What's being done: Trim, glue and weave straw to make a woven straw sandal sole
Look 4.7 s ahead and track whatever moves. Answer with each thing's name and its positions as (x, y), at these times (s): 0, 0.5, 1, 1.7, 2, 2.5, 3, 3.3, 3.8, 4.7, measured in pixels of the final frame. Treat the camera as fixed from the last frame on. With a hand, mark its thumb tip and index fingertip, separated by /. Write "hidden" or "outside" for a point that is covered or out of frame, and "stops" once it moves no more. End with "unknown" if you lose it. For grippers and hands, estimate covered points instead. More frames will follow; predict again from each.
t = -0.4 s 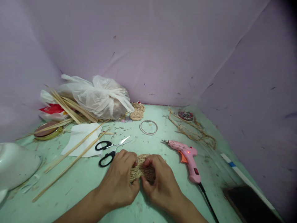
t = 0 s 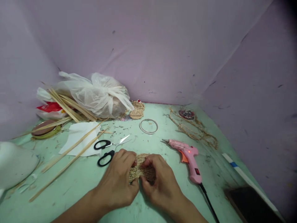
woven straw sandal sole: (140, 167) (139, 167) (139, 167) (139, 167) (140, 167) (140, 167) outside outside outside outside
left hand: (131, 176)/(136, 170) (132, 176)/(135, 170) (131, 176)/(134, 169) (132, 176)/(135, 169) (133, 178)/(136, 173) (134, 181)/(138, 170) outside outside unknown
right hand: (148, 177)/(145, 168) (147, 177)/(146, 169) (146, 176)/(146, 168) (146, 176)/(146, 169) (147, 179)/(144, 171) (146, 179)/(142, 175) outside outside unknown

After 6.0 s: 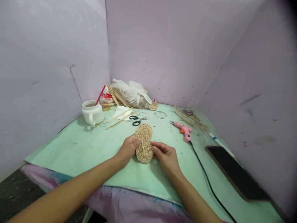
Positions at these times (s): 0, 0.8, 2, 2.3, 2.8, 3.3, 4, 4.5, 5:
woven straw sandal sole: (144, 144) (145, 145) (144, 146) (144, 146) (144, 147) (143, 141) (148, 157) stops
left hand: (145, 138)/(145, 139) (148, 147)/(146, 141) (149, 149)/(147, 146) (148, 149)/(147, 146) (149, 149)/(146, 146) (148, 143)/(146, 140) (146, 169)/(151, 147) (145, 167)/(147, 152) (145, 166)/(148, 150)
right hand: (151, 146)/(151, 144) (151, 146)/(152, 146) (149, 146)/(151, 151) (149, 146)/(152, 151) (149, 146)/(151, 151) (151, 143)/(151, 143) (151, 166)/(150, 143) (153, 167)/(149, 146) (153, 165)/(151, 157)

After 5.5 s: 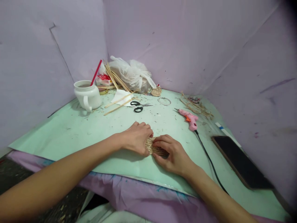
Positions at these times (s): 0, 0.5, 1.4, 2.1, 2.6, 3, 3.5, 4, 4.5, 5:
left hand: (149, 154)/(151, 140) (149, 153)/(152, 140) (151, 152)/(152, 141) (150, 152)/(152, 141) (152, 151)/(152, 142) (152, 151)/(153, 142) (152, 149)/(153, 141) (151, 143)/(153, 141) (151, 149)/(151, 142) (152, 150)/(152, 142)
right hand: (156, 154)/(151, 149) (156, 155)/(151, 148) (156, 153)/(152, 150) (159, 155)/(155, 145) (160, 152)/(159, 141) (158, 153)/(154, 148) (158, 153)/(154, 148) (153, 151)/(152, 143) (158, 151)/(154, 147) (157, 151)/(153, 147)

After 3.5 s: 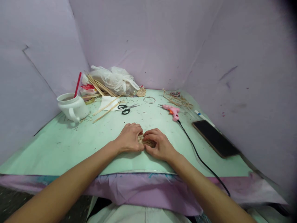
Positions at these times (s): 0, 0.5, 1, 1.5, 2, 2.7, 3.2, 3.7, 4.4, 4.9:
woven straw sandal sole: (142, 139) (140, 140) (142, 141) (142, 140) (141, 141) (144, 144) (150, 141) (150, 130) (182, 116) (177, 119)
left hand: (142, 147)/(142, 139) (141, 141)/(142, 139) (142, 147)/(141, 140) (143, 147)/(142, 141) (142, 147)/(141, 141) (140, 149)/(142, 140) (143, 146)/(153, 134) (146, 124)/(144, 127) (149, 130)/(148, 129) (151, 129)/(150, 134)
right hand: (148, 148)/(143, 145) (144, 148)/(142, 141) (147, 147)/(143, 144) (147, 147)/(142, 144) (147, 147)/(142, 144) (148, 142)/(153, 129) (152, 143)/(148, 134) (158, 126)/(151, 126) (192, 118)/(180, 111) (189, 119)/(170, 116)

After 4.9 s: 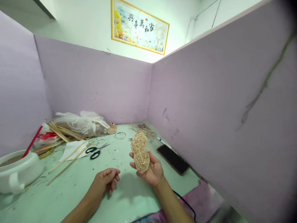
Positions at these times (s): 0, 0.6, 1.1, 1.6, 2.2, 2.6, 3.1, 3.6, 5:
woven straw sandal sole: (140, 152) (138, 155) (124, 167) (115, 186) (115, 186) (116, 185) (115, 181) (117, 185) (110, 185)
left hand: (119, 169)/(120, 174) (116, 170)/(113, 180) (108, 165)/(110, 162) (102, 181)/(96, 192) (101, 178)/(97, 190) (103, 187)/(105, 193) (106, 191)/(105, 189) (123, 195)/(113, 183) (106, 188)/(107, 178)
right hand: (148, 150)/(134, 151) (146, 151)/(132, 156) (131, 160)/(117, 170) (127, 172)/(126, 173) (127, 170)/(117, 166) (121, 177)/(105, 170) (121, 176)/(105, 167) (120, 174)/(109, 159) (114, 186)/(106, 171)

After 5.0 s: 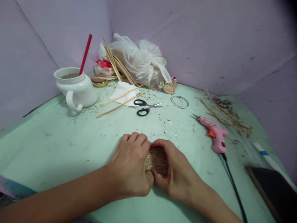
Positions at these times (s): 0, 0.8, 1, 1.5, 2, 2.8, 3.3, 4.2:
woven straw sandal sole: (151, 161) (152, 159) (153, 156) (152, 157) (152, 157) (151, 158) (156, 160) (164, 179)
left hand: (148, 169)/(151, 153) (149, 167)/(150, 160) (149, 166)/(151, 160) (149, 167)/(150, 160) (148, 165)/(150, 159) (149, 166)/(151, 160) (141, 171)/(149, 140) (141, 145)/(144, 142)
right hand: (158, 171)/(153, 146) (159, 171)/(149, 171) (159, 172)/(151, 175) (159, 170)/(147, 166) (159, 170)/(148, 166) (158, 172)/(148, 163) (183, 167)/(187, 150) (222, 152)/(223, 144)

